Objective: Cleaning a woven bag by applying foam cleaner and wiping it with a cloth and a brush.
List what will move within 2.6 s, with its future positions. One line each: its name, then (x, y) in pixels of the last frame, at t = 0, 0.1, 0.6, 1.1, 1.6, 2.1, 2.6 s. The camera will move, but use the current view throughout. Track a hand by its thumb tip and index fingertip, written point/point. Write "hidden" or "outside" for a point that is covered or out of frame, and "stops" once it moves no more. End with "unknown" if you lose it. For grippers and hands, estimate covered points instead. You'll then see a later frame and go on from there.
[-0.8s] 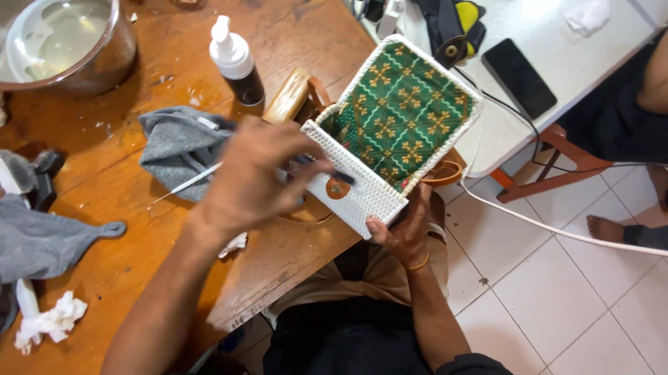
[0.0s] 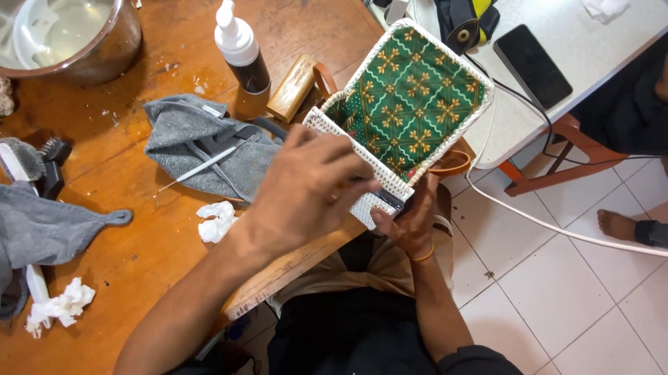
slim black brush: (330, 162) (328, 160) (302, 144) (311, 153) (302, 144) (289, 132) (283, 126)
left hand: (375, 180)/(360, 175) (374, 183)/(359, 180) (362, 172)/(350, 166) (356, 173)/(344, 168) (343, 167)/(333, 158) (336, 152)/(325, 144) (328, 141)/(319, 136)
right hand: (377, 211)/(410, 196) (376, 211)/(427, 194) (375, 211)/(427, 197) (375, 212)/(429, 181) (378, 209)/(429, 176) (380, 209)/(424, 173) (379, 209)/(423, 171)

